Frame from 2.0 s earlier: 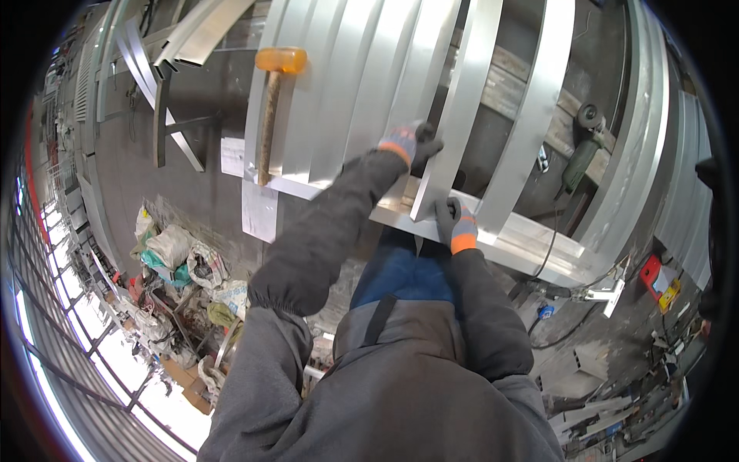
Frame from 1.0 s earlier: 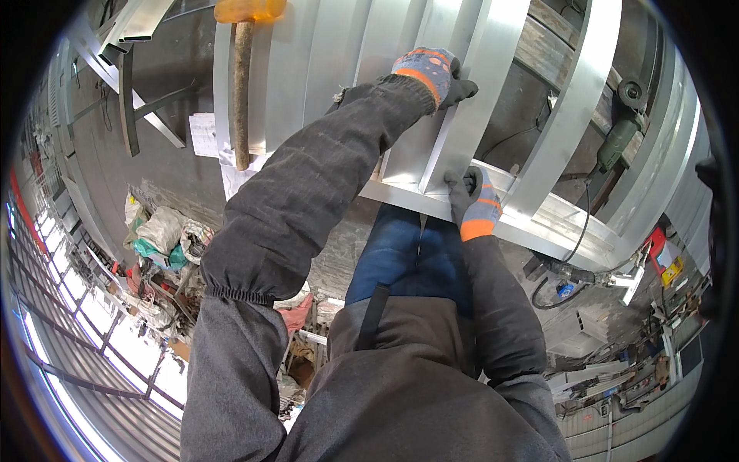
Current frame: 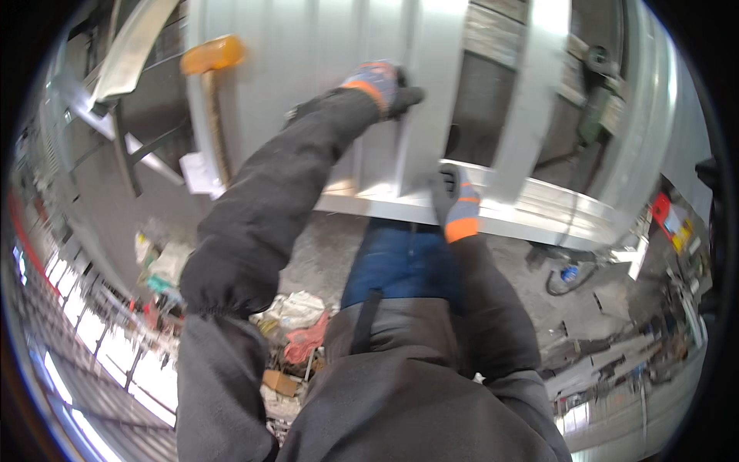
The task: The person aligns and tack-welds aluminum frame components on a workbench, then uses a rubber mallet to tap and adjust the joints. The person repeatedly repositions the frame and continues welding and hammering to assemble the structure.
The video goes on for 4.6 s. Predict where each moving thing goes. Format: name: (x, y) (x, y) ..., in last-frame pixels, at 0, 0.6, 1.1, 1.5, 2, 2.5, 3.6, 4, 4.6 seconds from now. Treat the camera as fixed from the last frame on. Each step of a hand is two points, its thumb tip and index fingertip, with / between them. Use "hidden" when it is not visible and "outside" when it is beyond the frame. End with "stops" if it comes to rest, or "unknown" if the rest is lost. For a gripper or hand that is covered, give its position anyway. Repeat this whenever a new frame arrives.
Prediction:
aluminum slat: (438, 58) (437, 18) (437, 38) (438, 11) (436, 18) (436, 21) stops
handheld laser welding gun with cable: (635, 258) (630, 254) (687, 267) (629, 136) (486, 179) (484, 182) (486, 183) (491, 182) (498, 182)
left hand: (417, 96)/(395, 100) (401, 93)/(384, 97) (411, 94)/(392, 100) (416, 94)/(396, 98) stops
right hand: (432, 177)/(439, 170) (610, 242)/(605, 248) (662, 274)/(660, 254) (631, 191)/(600, 177) (532, 197)/(510, 189) (529, 204)/(510, 196) (529, 197)/(508, 190) (532, 196)/(512, 189) (539, 199)/(518, 187)

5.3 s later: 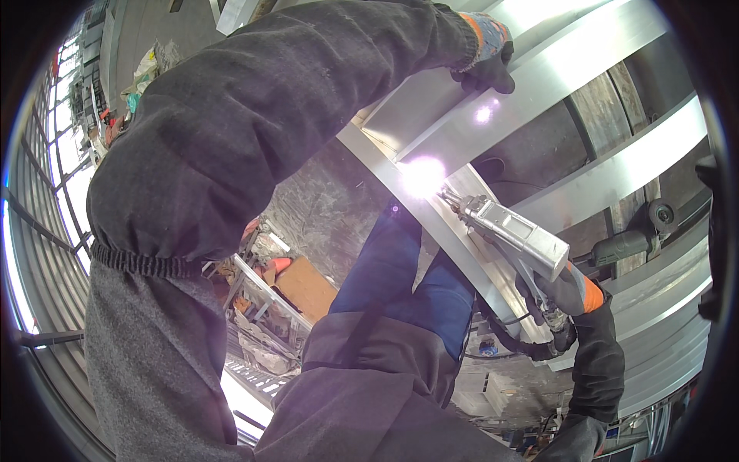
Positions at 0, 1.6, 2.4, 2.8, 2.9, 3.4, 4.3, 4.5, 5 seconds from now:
handheld laser welding gun with cable: (518, 237) (565, 355) (572, 371) stops
left hand: (508, 92)/(486, 83) (410, 80)/(418, 66) outside outside outside unknown
right hand: (530, 283)/(521, 255) (554, 348)/(547, 341) (486, 217)/(484, 217) (494, 161)/(493, 165) (492, 150)/(491, 154) (488, 131)/(486, 136) (569, 143)/(559, 134) (575, 179)/(561, 170) (534, 179)/(531, 178)

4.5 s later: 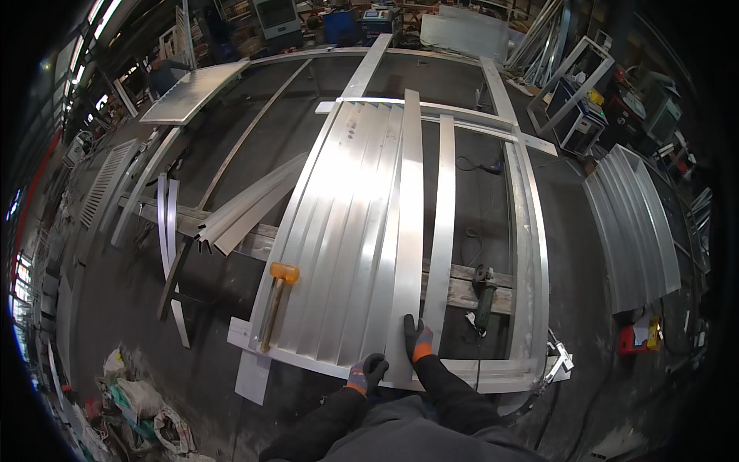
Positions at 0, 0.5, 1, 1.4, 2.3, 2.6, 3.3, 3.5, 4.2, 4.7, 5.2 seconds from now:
aluminum slat: (410, 214) (415, 227) (416, 228) (415, 230) (419, 211) (412, 242) (408, 291) (408, 294) (405, 295) (412, 271) (407, 283)
left hand: (387, 365)/(384, 359) (389, 378)/(384, 372) (391, 372)/(386, 366) (393, 371)/(384, 364) (394, 363)/(383, 353) (394, 339)/(385, 333) (399, 333)/(389, 339) (398, 334)/(388, 339) (394, 334)/(385, 338) (383, 329)/(375, 332) (384, 326)/(375, 330)
right hand: (408, 316)/(411, 321) (409, 334)/(414, 337) (411, 329)/(417, 331) (411, 327)/(415, 329) (401, 368)/(408, 366) (401, 372)/(407, 368) (405, 369)/(409, 365) (405, 368)/(409, 364) (410, 372)/(412, 365) (554, 394)/(562, 397) (549, 388)/(557, 393)

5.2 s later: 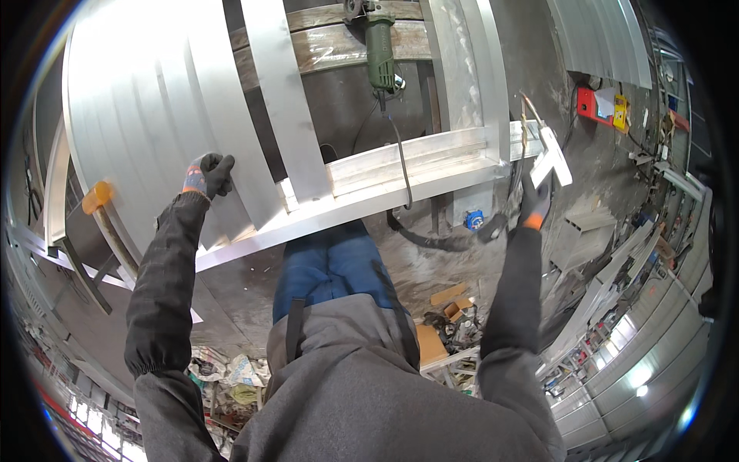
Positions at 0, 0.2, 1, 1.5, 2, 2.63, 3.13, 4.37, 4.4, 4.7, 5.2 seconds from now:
aluminum slat: (219, 81) (221, 78) (227, 104) (232, 101) (234, 86) stops
handheld laser welding gun with cable: (551, 158) (555, 216) (407, 38) (357, 104) (301, 174) (294, 185) (298, 185) (302, 179) (302, 179) (303, 178) (307, 175)
right hand: (523, 174)/(533, 178) (522, 226)/(515, 217) (449, 35)/(415, 86) (398, 110)/(390, 129) (320, 165)/(345, 183) (315, 178)/(336, 192) (323, 180)/(331, 190) (334, 172)/(333, 184) (335, 172)/(333, 184) (328, 172)/(333, 181) (330, 166)/(337, 177)

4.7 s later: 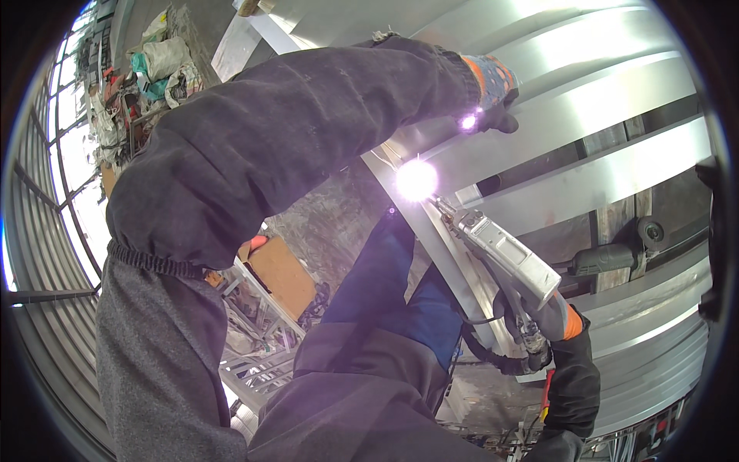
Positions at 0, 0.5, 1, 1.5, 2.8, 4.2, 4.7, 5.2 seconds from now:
aluminum slat: (589, 106) (588, 107) (588, 106) (602, 102) (646, 79) stops
handheld laser welding gun with cable: (510, 256) (514, 260) (515, 261) (539, 315) (433, 391) (398, 317) stops
left hand: (511, 126)/(488, 113) (507, 126)/(486, 114) (506, 127)/(483, 116) (508, 129)/(485, 117) (460, 85)/(466, 69) (262, 188)/(270, 178) (264, 181)/(271, 176) (266, 177)/(273, 177)
right hand: (521, 293)/(499, 270) (528, 295)/(503, 272) (531, 300)/(505, 276) (531, 351)/(514, 319) (412, 388)/(417, 362) (388, 325)/(388, 309) stops

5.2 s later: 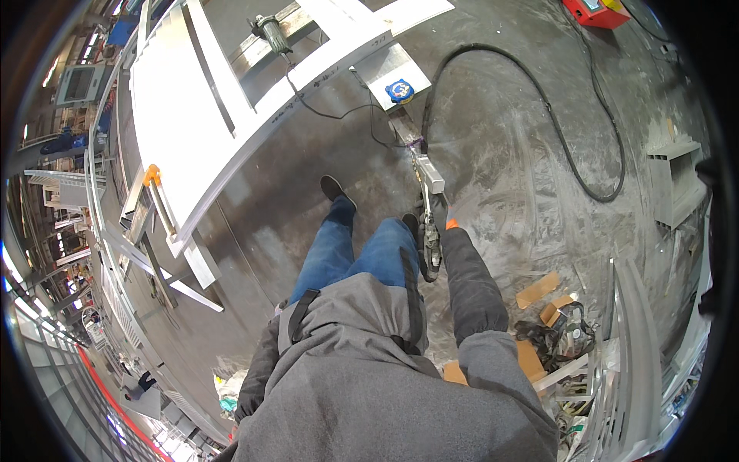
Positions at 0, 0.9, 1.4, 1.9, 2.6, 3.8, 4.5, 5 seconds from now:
handheld laser welding gun with cable: (430, 176) (429, 172) (472, 210) (538, 131) (420, 5) (603, 327) (569, 165) (553, 55)
left hand: (287, 299)/(294, 296) (292, 296)/(297, 293) (297, 291)/(303, 293) (280, 249)/(283, 251) (275, 235)/(281, 238) (282, 194)/(282, 198) (278, 186)/(278, 190) (290, 162)/(289, 165)
right hand: (432, 186)/(425, 192) (432, 179)/(427, 184) (476, 234)/(453, 233) (510, 162)/(521, 171) (417, 22)/(427, 23) (572, 308)/(573, 312) (552, 180)/(557, 184) (492, 61)/(499, 50)

